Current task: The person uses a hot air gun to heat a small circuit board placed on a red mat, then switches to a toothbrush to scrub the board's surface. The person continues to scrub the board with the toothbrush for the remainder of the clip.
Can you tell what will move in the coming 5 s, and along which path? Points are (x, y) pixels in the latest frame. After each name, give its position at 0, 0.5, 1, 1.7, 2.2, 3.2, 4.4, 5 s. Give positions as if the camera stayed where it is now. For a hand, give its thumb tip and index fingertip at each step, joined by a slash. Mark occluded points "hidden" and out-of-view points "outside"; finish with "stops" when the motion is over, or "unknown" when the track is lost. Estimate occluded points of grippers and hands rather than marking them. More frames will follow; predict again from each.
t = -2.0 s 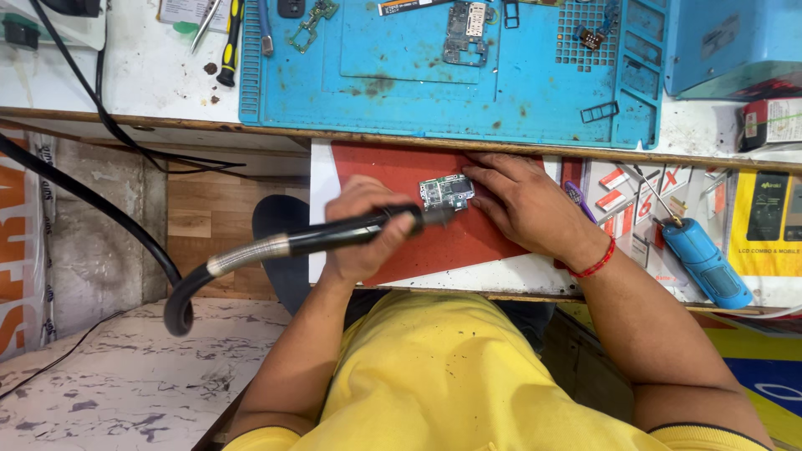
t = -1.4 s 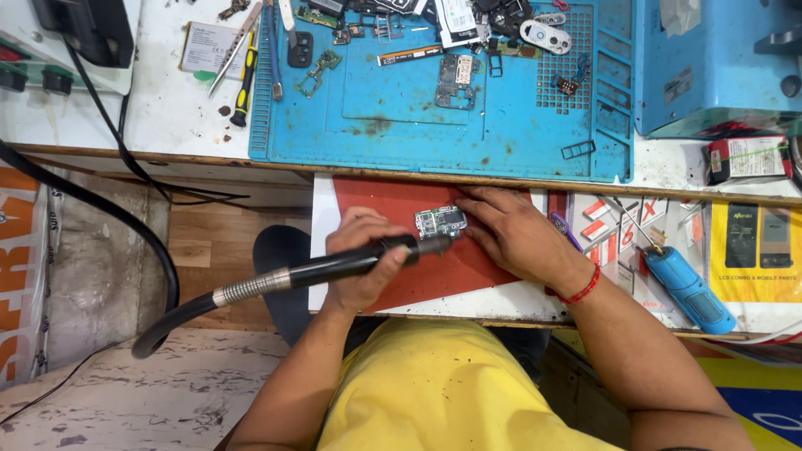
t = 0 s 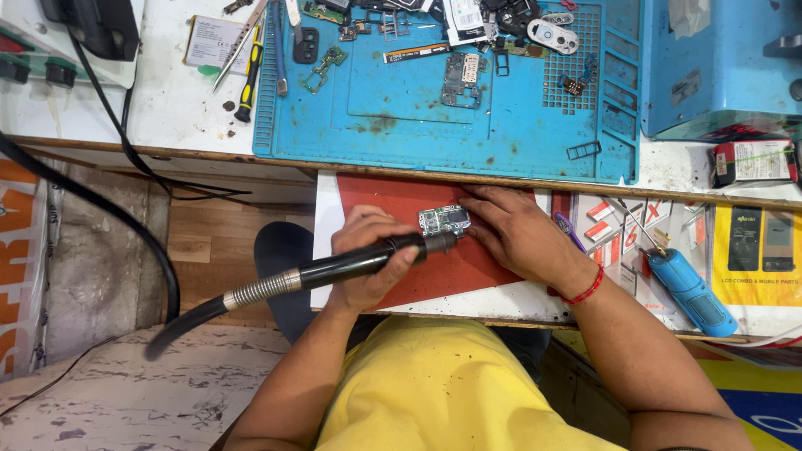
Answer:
left hand: (417, 251)/(414, 233) (408, 241)/(403, 225) (404, 234)/(397, 217) (402, 230)/(395, 214) (406, 234)/(401, 218) (405, 226)/(396, 211) (404, 226)/(396, 211) (419, 247)/(413, 223)

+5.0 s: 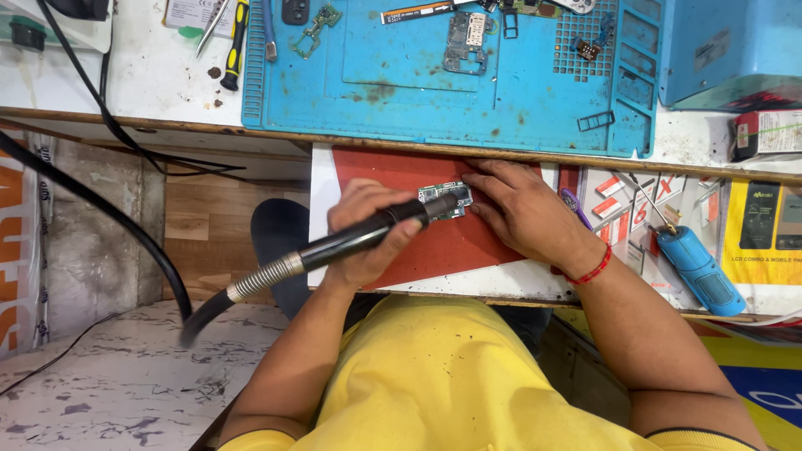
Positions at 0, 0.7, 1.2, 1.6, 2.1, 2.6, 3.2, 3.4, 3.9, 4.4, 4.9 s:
left hand: (420, 225)/(414, 199) (420, 223)/(411, 198) (423, 236)/(412, 209) (407, 216)/(401, 199) (416, 225)/(413, 205) (421, 231)/(412, 206) (403, 203)/(392, 186) (410, 216)/(401, 196) (411, 214)/(401, 196) (404, 203)/(393, 186) (401, 198)/(389, 179)

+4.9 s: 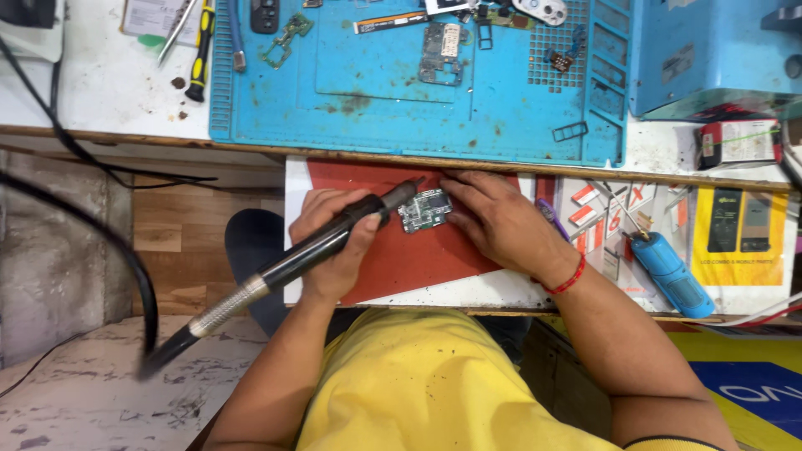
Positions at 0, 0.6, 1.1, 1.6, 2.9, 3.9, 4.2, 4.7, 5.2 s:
black hot air gun: (308, 253) (321, 265) (317, 261) (310, 262) (306, 261) (320, 266) (319, 265) (316, 261) (307, 261)
left hand: (378, 213)/(366, 193) (399, 246)/(385, 217) (390, 234)/(376, 208) (380, 225)/(366, 203) (381, 231)/(373, 213) (396, 242)/(384, 216) (391, 242)/(378, 217) (388, 235)/(378, 212) (382, 231)/(374, 214)

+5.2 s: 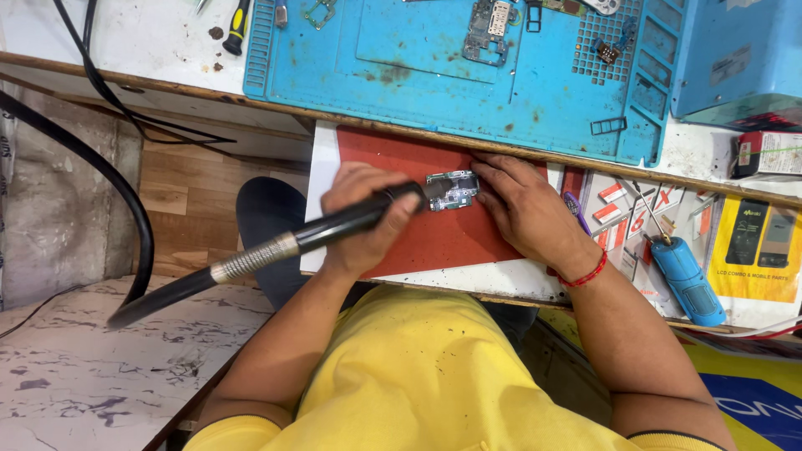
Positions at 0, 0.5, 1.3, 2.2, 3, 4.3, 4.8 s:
small green circuit board: (452, 189) (452, 189) (452, 189) (452, 189) (452, 189) (469, 189) (469, 184)

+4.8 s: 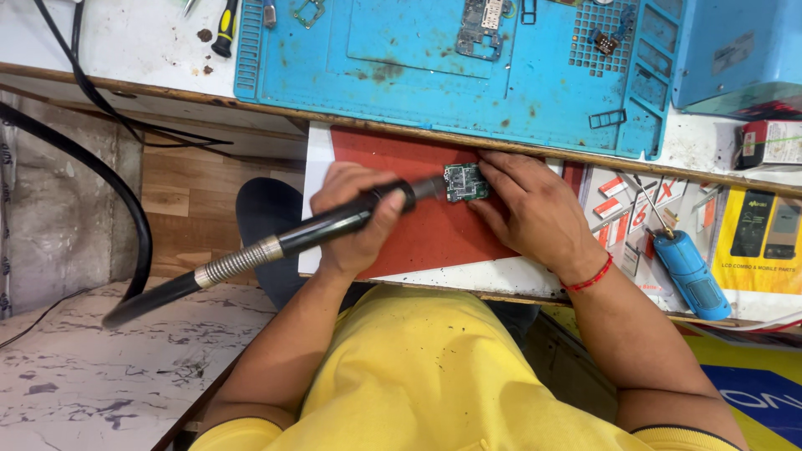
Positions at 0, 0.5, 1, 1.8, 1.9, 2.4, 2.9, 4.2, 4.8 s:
black hot air gun: (326, 227) (324, 226) (324, 221) (333, 223) (342, 230) (337, 230) (334, 225) (350, 231) (352, 228)
small green circuit board: (467, 182) (458, 186) (459, 184) (453, 192) stops
left hand: (400, 199)/(391, 180) (400, 193)/(388, 174) (395, 187)/(384, 169) (409, 205)/(404, 187) (419, 210)/(410, 188) (415, 206)/(403, 183) (410, 197)/(396, 174) (430, 227)/(419, 190) (431, 221)/(416, 186)

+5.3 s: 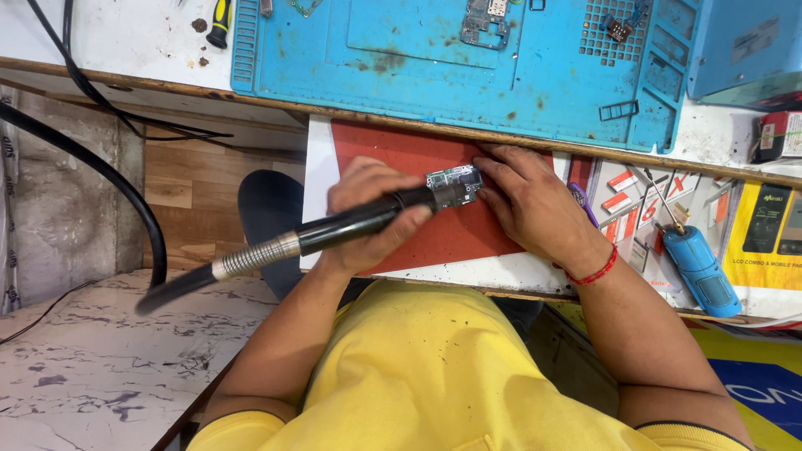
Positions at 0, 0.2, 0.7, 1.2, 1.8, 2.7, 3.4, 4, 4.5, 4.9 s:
black hot air gun: (346, 225) (341, 229) (330, 220) (338, 225) (327, 228) (332, 228) (324, 247) (312, 254) (317, 253) (321, 258)
left hand: (427, 215)/(416, 185) (423, 208)/(411, 181) (411, 195)/(400, 174) (423, 210)/(416, 186) (411, 207)/(402, 184) (418, 207)/(405, 184) (407, 222)/(397, 198) (383, 212)/(372, 189) (401, 218)/(384, 190) (404, 221)/(385, 191)
right hand: (481, 193)/(478, 160) (481, 193)/(478, 160) (492, 190)/(486, 163) (535, 349)/(530, 343) (491, 200)/(486, 155) (473, 202)/(463, 159) (475, 209)/(455, 168) stops

